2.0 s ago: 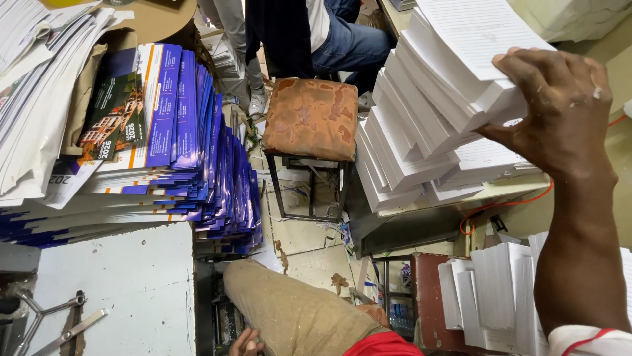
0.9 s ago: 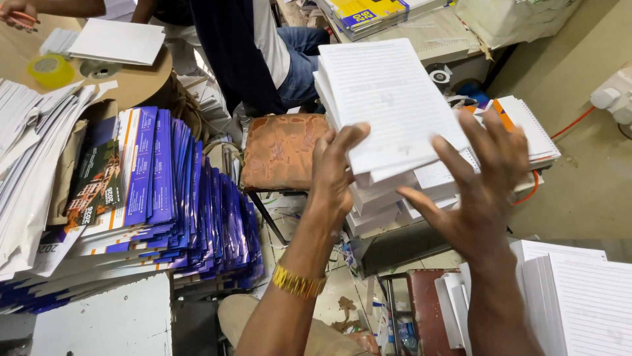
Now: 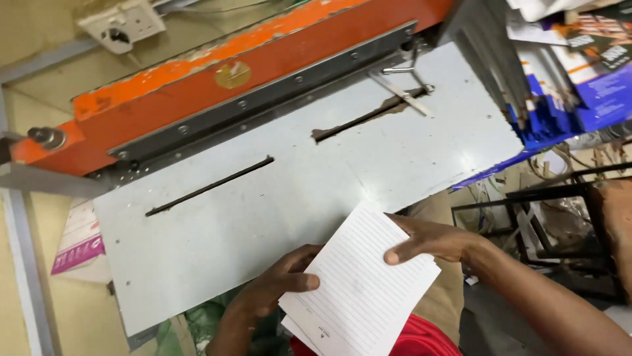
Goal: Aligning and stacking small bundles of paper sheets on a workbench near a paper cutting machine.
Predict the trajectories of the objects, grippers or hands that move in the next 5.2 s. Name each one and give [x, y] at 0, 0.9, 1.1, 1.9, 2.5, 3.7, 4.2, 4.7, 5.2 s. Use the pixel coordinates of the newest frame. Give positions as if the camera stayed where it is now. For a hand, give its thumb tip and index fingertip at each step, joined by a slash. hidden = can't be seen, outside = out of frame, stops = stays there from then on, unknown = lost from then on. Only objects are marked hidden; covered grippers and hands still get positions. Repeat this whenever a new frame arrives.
thick stack of lined paper: [360, 282] [317, 191] [313, 200] [305, 215] [340, 229] [319, 239] [300, 235] [344, 270] [343, 261]
left hand: [317, 279]/[332, 255] [287, 223]/[238, 169] [296, 231]/[240, 175] [281, 206]/[262, 197] [283, 284]/[272, 278] [362, 292]/[351, 276] [311, 282]/[309, 261] [328, 290]/[301, 257] [315, 268]/[308, 265]
right hand: [391, 262]/[359, 230] [334, 212]/[346, 145] [331, 224]/[347, 142] [367, 212]/[363, 180] [374, 245]/[367, 224] [367, 265]/[367, 246] [375, 280]/[351, 269] [407, 271]/[379, 236] [397, 253]/[367, 234]

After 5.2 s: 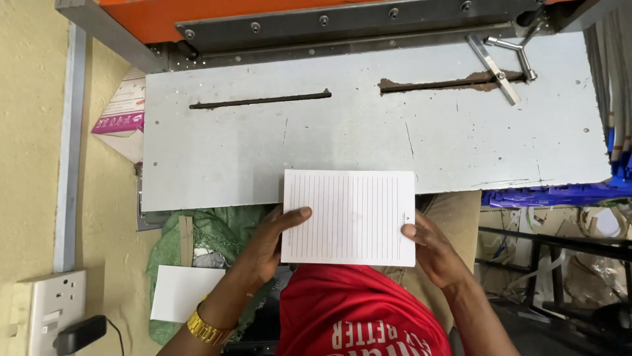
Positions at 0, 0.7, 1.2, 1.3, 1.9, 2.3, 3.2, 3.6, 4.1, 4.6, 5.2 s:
thick stack of lined paper: [349, 218] [351, 222] [257, 151] [233, 140] [207, 128] [217, 129] stops
thin bundle of lined paper: hidden hidden hidden hidden hidden hidden [169, 99] [158, 120] [353, 212] [389, 174] [394, 159]
left hand: [314, 208]/[312, 205] [316, 208]/[308, 203] [215, 145]/[219, 139] [193, 130]/[197, 127] [168, 119]/[172, 129] [188, 148]/[180, 138] [149, 144]/[159, 144] [145, 176]/[148, 169] [341, 256]/[335, 241] [326, 183]/[339, 164] [350, 166]/[351, 155]
right hand: [408, 233]/[386, 202] [400, 225]/[391, 198] [291, 144]/[301, 128] [267, 129]/[276, 123] [229, 112]/[259, 118] [396, 111]/[400, 104] [436, 115]/[430, 114] [434, 132]/[431, 123] [393, 212]/[389, 197] [438, 174]/[435, 158] [422, 170]/[423, 160]

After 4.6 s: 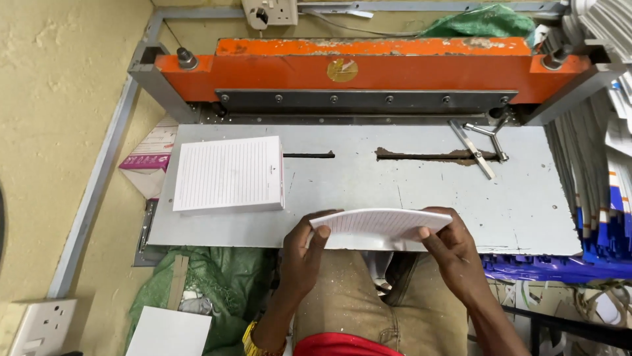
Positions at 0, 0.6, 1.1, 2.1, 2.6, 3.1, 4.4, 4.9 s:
thin bundle of lined paper: [380, 225] [387, 214] [380, 213] [375, 215] [417, 226] [407, 217] [421, 129] [425, 124]
single white paper sheet: hidden hidden hidden [473, 285] [523, 278] [523, 278] hidden hidden
left hand: [325, 227]/[337, 212] [347, 215]/[348, 207] [342, 208]/[339, 200] [342, 208]/[338, 209] [369, 212]/[364, 215] [368, 213]/[365, 205] [373, 149]/[362, 140] [380, 141]/[368, 133]
right hand: [424, 230]/[422, 216] [410, 226]/[412, 218] [418, 227]/[425, 218] [525, 296]/[532, 300] [466, 246]/[503, 212] [431, 228]/[429, 225] [432, 156]/[426, 159] [438, 151]/[432, 154]

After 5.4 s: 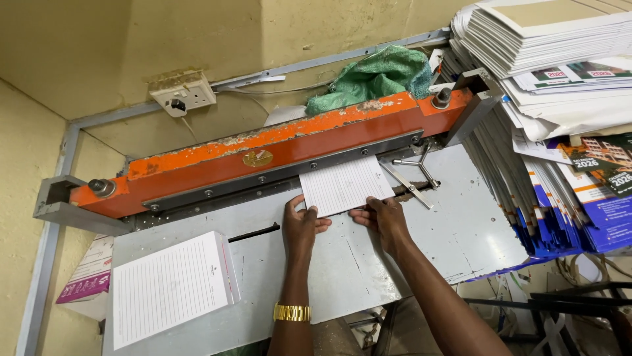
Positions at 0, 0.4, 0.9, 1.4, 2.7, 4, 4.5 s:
thin bundle of lined paper: [346, 185] [347, 184] [346, 183] [345, 183] [474, 240] stops
thin bundle of lined paper: hidden hidden hidden hidden [165, 287] [340, 278] [344, 229]
left hand: [312, 209]/[303, 198] [312, 210]/[302, 199] [311, 211]/[302, 198] [312, 211]/[302, 199] [172, 314]/[178, 314] [300, 289]/[299, 281] [309, 228]/[306, 224]
right hand: [369, 200]/[367, 200] [368, 200]/[365, 201] [368, 200]/[365, 201] [369, 197]/[363, 204] [317, 289]/[309, 281] [366, 279]/[365, 269] [373, 260]/[367, 267]

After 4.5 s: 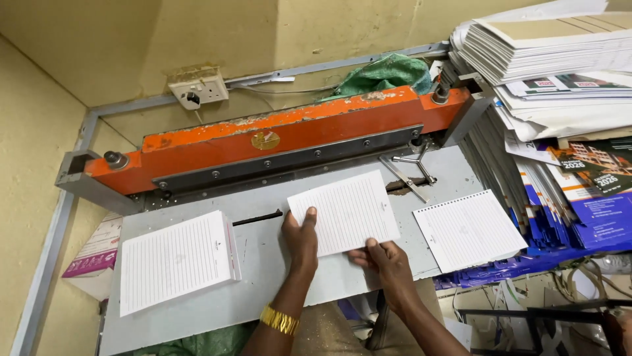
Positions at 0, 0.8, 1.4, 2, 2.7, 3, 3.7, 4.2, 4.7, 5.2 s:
thin bundle of lined paper: [344, 213] [346, 177] [347, 176] [347, 178] [347, 177] [348, 177] [514, 200] [473, 226] stops
thin bundle of lined paper: hidden hidden hidden hidden hidden hidden hidden hidden [177, 254] [181, 267]
left hand: [310, 210]/[308, 209] [315, 197]/[306, 190] [318, 196]/[307, 188] [317, 197]/[307, 188] [318, 197]/[308, 187] [319, 197]/[308, 188] [204, 283]/[202, 276] [202, 281]/[207, 280] [198, 274]/[202, 271] [134, 355]/[152, 337]
right hand: [370, 239]/[364, 249] [368, 190]/[364, 192] [369, 190]/[364, 193] [370, 190]/[366, 194] [370, 191]/[367, 193] [371, 188]/[365, 192] [519, 253]/[498, 225] [407, 268]/[394, 245] [243, 251]/[236, 255] [212, 257]/[210, 249]

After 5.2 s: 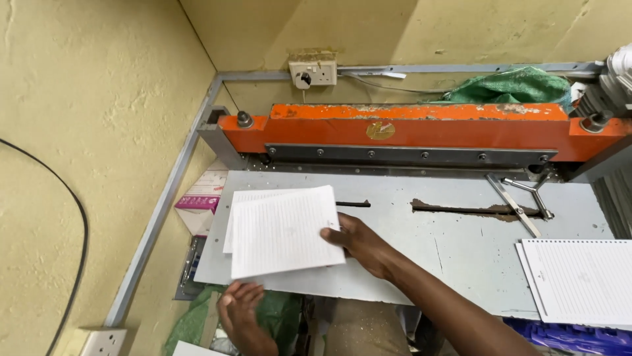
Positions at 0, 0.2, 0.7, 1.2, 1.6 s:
thin bundle of lined paper: [286, 232] [351, 273] [426, 265] [427, 262] [427, 258]
left hand: [226, 294]/[238, 284] [297, 276]/[320, 267] [386, 264]/[387, 239] [392, 259]/[386, 247] [393, 252]/[384, 245]
right hand: [320, 231]/[308, 223] [387, 269]/[380, 272] [456, 280]/[456, 248] [452, 278]/[451, 268] [455, 273]/[456, 262]

